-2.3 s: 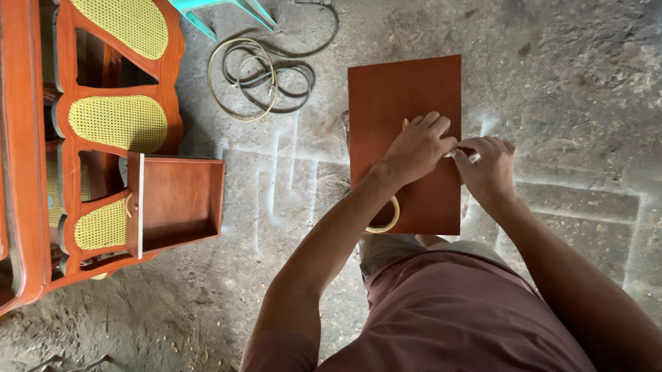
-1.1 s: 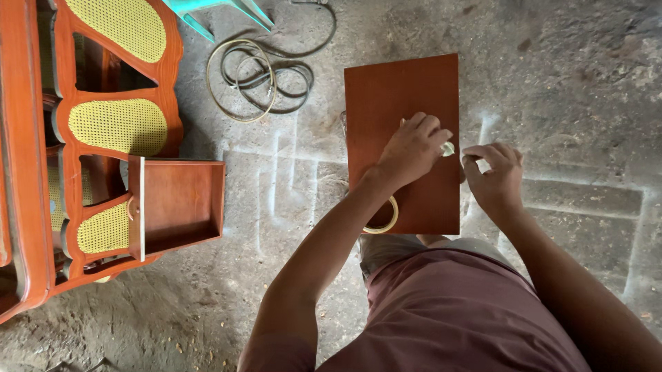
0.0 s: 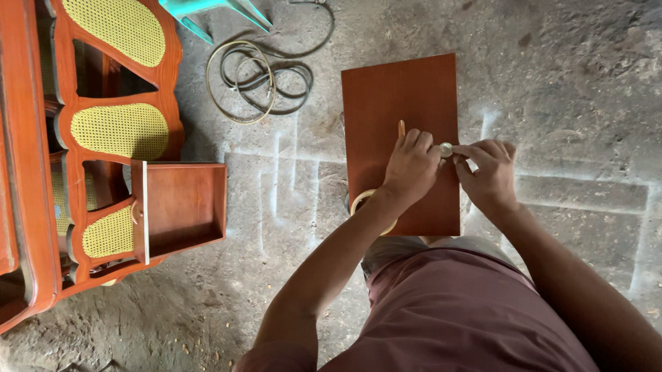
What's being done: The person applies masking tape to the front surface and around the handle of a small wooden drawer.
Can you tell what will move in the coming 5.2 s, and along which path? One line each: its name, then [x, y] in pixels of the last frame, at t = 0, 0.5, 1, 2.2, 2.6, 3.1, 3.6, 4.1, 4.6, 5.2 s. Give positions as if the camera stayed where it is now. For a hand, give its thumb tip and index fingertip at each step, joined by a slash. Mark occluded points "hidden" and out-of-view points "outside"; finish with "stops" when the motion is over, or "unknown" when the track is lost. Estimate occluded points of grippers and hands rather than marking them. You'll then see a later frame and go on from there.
left hand: [438, 159]/[435, 156] [432, 154]/[432, 156] [438, 153]/[443, 145] [427, 154]/[429, 148] [437, 159]/[434, 152] [439, 156]/[435, 154] [433, 156]/[433, 153] [435, 158]/[440, 151] [430, 154]/[437, 145] [428, 152]/[431, 143]
right hand: [458, 157]/[456, 150] [451, 150]/[453, 147] [453, 152]/[455, 147] [444, 152]/[448, 151] [453, 154]/[457, 145] [450, 152]/[455, 149] [463, 155]/[465, 154] [459, 162]/[454, 155] [453, 154]/[452, 146] [445, 150]/[449, 149]

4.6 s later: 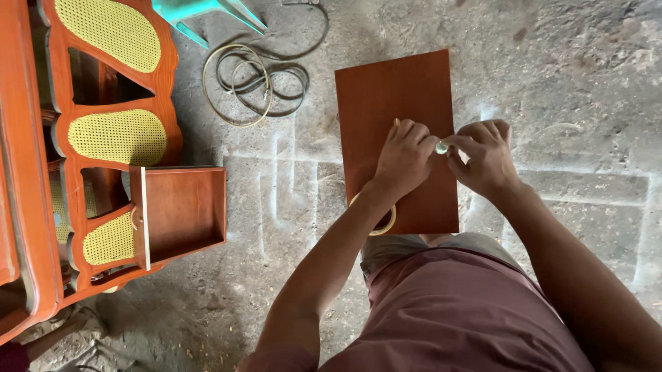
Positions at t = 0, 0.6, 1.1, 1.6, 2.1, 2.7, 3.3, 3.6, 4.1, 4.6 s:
left hand: [427, 150]/[434, 141] [424, 148]/[428, 139] [368, 184]/[368, 182] [325, 218]/[323, 217] [337, 227]/[334, 225] [333, 224]/[331, 221] [345, 229]/[343, 227] [340, 232]/[338, 229] [342, 228]/[340, 226] [336, 227]/[335, 225]
right hand: [451, 150]/[449, 142] [442, 147]/[446, 145] [467, 180]/[474, 172] [424, 200]/[424, 197] [449, 141]/[454, 146] [475, 145]/[474, 148] [454, 147]/[446, 139] [454, 148]/[449, 139] [442, 142]/[443, 137] [477, 137]/[478, 135]

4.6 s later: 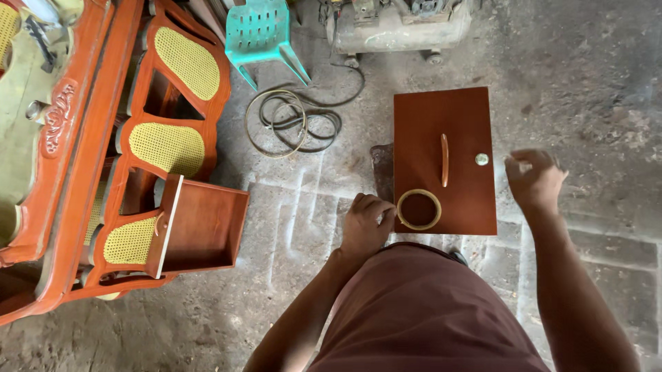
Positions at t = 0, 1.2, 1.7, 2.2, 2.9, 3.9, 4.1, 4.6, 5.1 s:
roll of masking tape: [419, 209] [463, 214] [473, 229] [493, 223] [499, 204] [503, 197] [505, 201] [531, 189] [420, 206]
small torn piece of masking tape: hidden hidden hidden hidden hidden hidden hidden [431, 186] [389, 182]
left hand: [392, 210]/[392, 208] [435, 225]/[435, 212] [446, 234]/[440, 231] [453, 230]/[451, 227] [454, 216]/[445, 205] [463, 218]/[464, 211] [468, 219]/[468, 218] [421, 189]/[429, 188] [381, 198]/[392, 183]
right hand: [512, 157]/[512, 155] [460, 238]/[461, 233] [466, 253]/[470, 243] [470, 235]/[483, 238] [476, 226]/[482, 219] [479, 223]/[482, 216] [480, 226]/[484, 222] [500, 216]/[509, 221] [419, 229]/[418, 222]

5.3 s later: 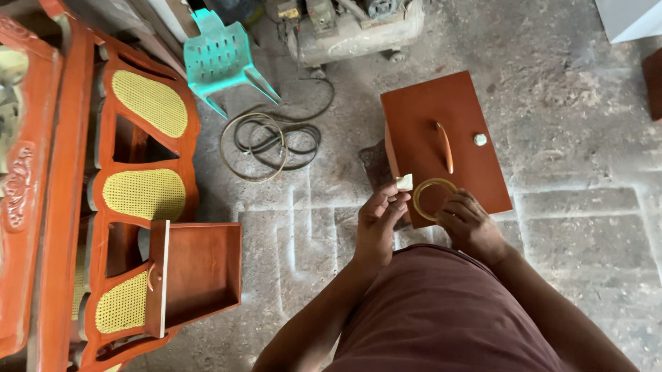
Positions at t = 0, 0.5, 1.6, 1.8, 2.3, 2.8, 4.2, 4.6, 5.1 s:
small torn piece of masking tape: [404, 182] [453, 190] [499, 144] [504, 145] [508, 140] [513, 141] [483, 138] stops
left hand: [402, 202]/[407, 182] [447, 215]/[450, 190] [506, 169]/[494, 150] [508, 167]/[499, 148] [514, 158]/[503, 143] [518, 158]/[510, 142] [476, 142]/[475, 141] [476, 145]/[475, 146] [478, 148]/[476, 149]
right hand: [442, 222]/[438, 214] [477, 201]/[479, 189] [512, 139]/[504, 139] [509, 145]/[509, 143] [519, 136]/[519, 130] [519, 141]/[523, 134] [493, 137]/[489, 141] [490, 138]/[490, 141] [486, 139]/[487, 139]

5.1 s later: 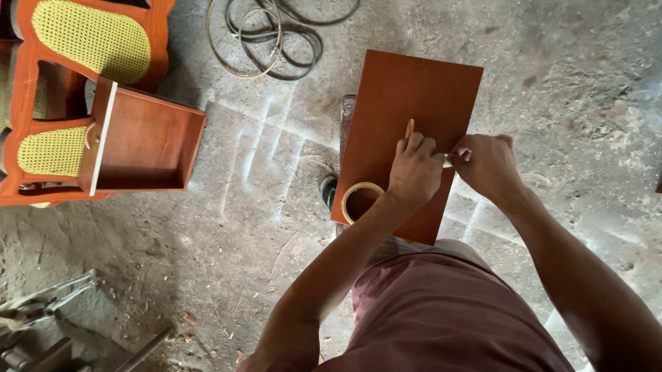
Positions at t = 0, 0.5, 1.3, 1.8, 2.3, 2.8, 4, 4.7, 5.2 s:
roll of masking tape: [363, 204] [363, 204] [363, 204] [363, 204] [363, 204] [363, 204] [363, 204] [365, 205] [324, 223]
left hand: [436, 166]/[436, 165] [435, 164]/[437, 161] [438, 169]/[436, 162] [448, 167]/[439, 164] [427, 166]/[430, 164] [424, 149]/[431, 144] [434, 169]/[433, 169] [364, 188]/[354, 171] [320, 206]/[313, 202]
right hand: [452, 159]/[454, 159] [464, 167]/[458, 161] [450, 164]/[457, 163] [454, 163]/[456, 163] [454, 168]/[457, 164] [451, 167]/[452, 161] [452, 165]/[454, 162] [459, 187]/[460, 181] [404, 259]/[406, 252]

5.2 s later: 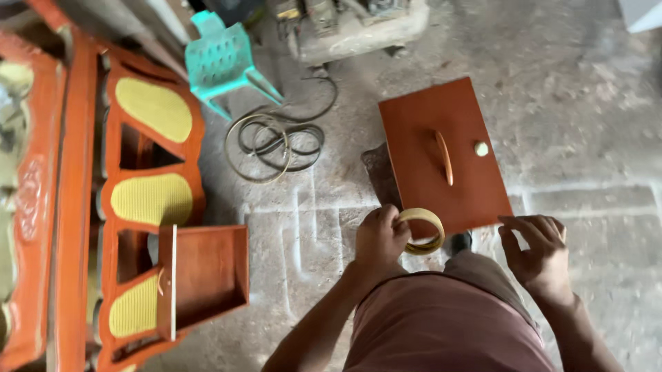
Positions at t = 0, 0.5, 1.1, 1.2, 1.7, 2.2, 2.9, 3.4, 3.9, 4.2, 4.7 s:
reddish-brown wooden drawer with handle and lock: [443, 158] [443, 158] [443, 158] [443, 158] [443, 158] [443, 158] [443, 158] [447, 162] [409, 184] [326, 216] [194, 237]
roll of masking tape: [419, 230] [397, 299] outside outside outside [283, 343] [367, 205] [388, 192] [345, 218] [262, 257] hidden
left hand: [405, 223]/[397, 223] [386, 295]/[381, 281] outside outside outside/[306, 370] [295, 346]/[306, 343] [383, 181]/[372, 182] [402, 163]/[406, 163] [349, 190]/[355, 194] [264, 229]/[273, 228] [145, 240]/[161, 245]
right hand: [504, 229]/[503, 221] [460, 330]/[461, 323] outside outside outside outside/[338, 371] [490, 159]/[510, 147] [488, 142]/[508, 141] [445, 159]/[457, 161] [352, 178]/[365, 180] [215, 205]/[225, 210]

